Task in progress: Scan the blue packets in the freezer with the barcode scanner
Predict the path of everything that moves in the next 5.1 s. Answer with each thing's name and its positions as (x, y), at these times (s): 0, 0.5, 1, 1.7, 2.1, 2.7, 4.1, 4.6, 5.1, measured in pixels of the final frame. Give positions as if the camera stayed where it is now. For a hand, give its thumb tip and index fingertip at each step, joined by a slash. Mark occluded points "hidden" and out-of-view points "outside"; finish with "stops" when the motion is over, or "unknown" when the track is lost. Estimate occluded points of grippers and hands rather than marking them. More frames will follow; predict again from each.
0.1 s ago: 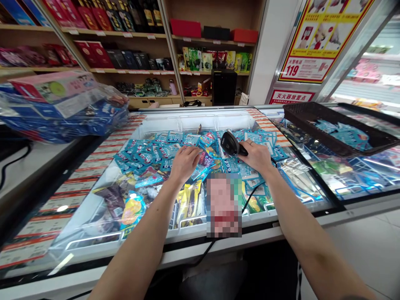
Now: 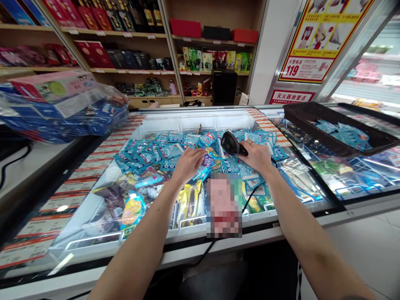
black barcode scanner: (232, 145) (232, 145) (233, 145) (227, 151) (225, 153) (226, 152) (231, 147) (236, 140) (234, 141)
blue packet: hidden (217, 165) (208, 160) (202, 150) (202, 149) (200, 148) hidden hidden hidden
left hand: (203, 158)/(209, 153) (220, 168)/(227, 166) (212, 162)/(208, 152) (197, 155)/(199, 148) (197, 155)/(197, 143) (195, 154)/(196, 143) (195, 156)/(199, 149) (206, 151)/(208, 143) (217, 142)/(217, 139)
right hand: (238, 154)/(240, 145) (238, 153)/(241, 145) (240, 152)/(241, 144) (236, 157)/(235, 149) (235, 159)/(232, 151) (234, 158)/(233, 150) (240, 154)/(239, 145) (241, 148)/(243, 139) (241, 149)/(241, 139)

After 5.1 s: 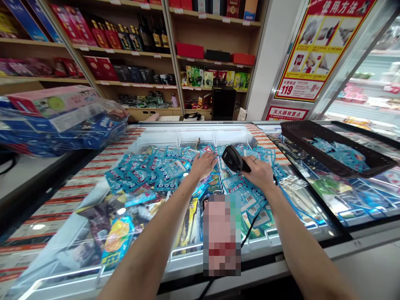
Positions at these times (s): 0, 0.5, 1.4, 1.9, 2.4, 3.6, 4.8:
black barcode scanner: (234, 160) (233, 163) (228, 169) (226, 172) (229, 169) (237, 161) (235, 163)
blue packet: (211, 156) (206, 156) (202, 162) (202, 161) (197, 161) (193, 157) hidden
left hand: (217, 160)/(218, 156) (212, 159)/(206, 150) (196, 168)/(198, 156) (196, 168)/(198, 156) (192, 166)/(191, 152) (209, 173)/(214, 165) (207, 170)/(201, 156)
right hand: (241, 169)/(242, 159) (241, 170)/(240, 160) (237, 176)/(235, 167) (234, 178)/(234, 169) (237, 174)/(236, 166) (244, 169)/(245, 160) (242, 170)/(242, 161)

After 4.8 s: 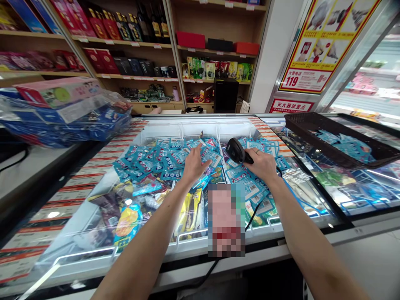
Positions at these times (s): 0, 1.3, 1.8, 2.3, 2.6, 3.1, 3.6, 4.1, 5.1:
black barcode scanner: (238, 152) (229, 160) (230, 160) (233, 155) (236, 154) (239, 152) (239, 152) (239, 149) (249, 150)
blue packet: (209, 157) (207, 152) (207, 152) (196, 149) (192, 152) hidden hidden hidden hidden
left hand: (210, 160)/(204, 147) (204, 154)/(199, 156) (204, 154)/(200, 154) (195, 152)/(183, 139) (193, 156)/(191, 145) (205, 161)/(205, 158) (218, 167)/(218, 161) (220, 168)/(221, 161) (243, 184)/(239, 155)
right hand: (245, 160)/(245, 151) (238, 167)/(237, 158) (239, 166)/(238, 158) (243, 162)/(241, 153) (245, 161)/(243, 152) (246, 160)/(246, 151) (245, 160)/(246, 150) (247, 158)/(245, 146) (256, 159)/(256, 148)

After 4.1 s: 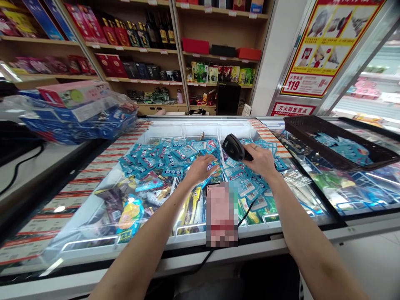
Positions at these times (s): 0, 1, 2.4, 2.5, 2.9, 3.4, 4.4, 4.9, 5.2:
black barcode scanner: (236, 148) (245, 150) (244, 152) (244, 151) (231, 153) (230, 156) (232, 155) (239, 150) (240, 150)
blue packet: hidden (230, 163) (216, 150) (214, 151) (201, 150) (204, 153) (196, 153) (192, 153) hidden
left hand: (218, 166)/(219, 160) (239, 181)/(236, 154) (217, 153)/(213, 143) (212, 152)/(207, 143) (200, 153)/(195, 151) (203, 154)/(197, 152) unknown
right hand: (243, 157)/(241, 146) (252, 158)/(252, 148) (251, 160)/(251, 150) (251, 160)/(251, 149) (241, 160)/(238, 148) (238, 164)/(237, 155) (239, 164)/(239, 155) (244, 159)/(247, 151) (245, 159)/(247, 150)

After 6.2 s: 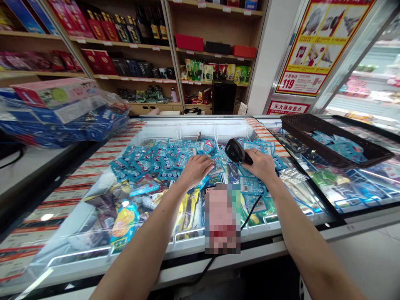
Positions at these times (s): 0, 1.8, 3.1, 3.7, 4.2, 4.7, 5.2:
black barcode scanner: (237, 152) (228, 161) (232, 157) (236, 153) stops
blue packet: (215, 165) hidden (191, 153) hidden hidden hidden hidden
blue packet: hidden hidden (219, 157) (219, 157) (220, 156) (214, 156) (210, 162)
right hand: (243, 162)/(244, 152) (237, 170)/(235, 159) (240, 166)/(239, 157) (242, 162)/(242, 152) stops

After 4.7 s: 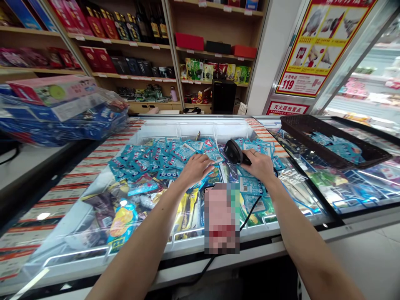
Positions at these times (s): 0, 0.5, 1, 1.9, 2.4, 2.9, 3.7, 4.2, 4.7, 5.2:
black barcode scanner: (235, 153) (235, 155) (234, 155) (229, 160) (227, 161) (226, 161) (234, 156) (236, 155) (237, 154) (244, 150)
blue packet: (214, 156) (210, 162) (205, 157) (201, 152) (201, 152) (202, 152) (194, 152) hidden hidden hidden
left hand: (213, 167)/(215, 164) (211, 164)/(208, 162) (204, 159)/(197, 147) (199, 155)/(191, 148) (199, 155)/(192, 149) (199, 155)/(192, 148) (196, 158)/(197, 146) (190, 163)/(200, 157) (196, 161)/(203, 156) (197, 161)/(203, 156)
right hand: (242, 162)/(242, 152) (241, 163)/(241, 153) (241, 163)/(241, 154) (238, 168)/(235, 158) (237, 170)/(234, 159) (236, 170)/(234, 160) (241, 165)/(241, 155) (243, 164)/(243, 154) (245, 163)/(244, 153) (252, 160)/(252, 148)

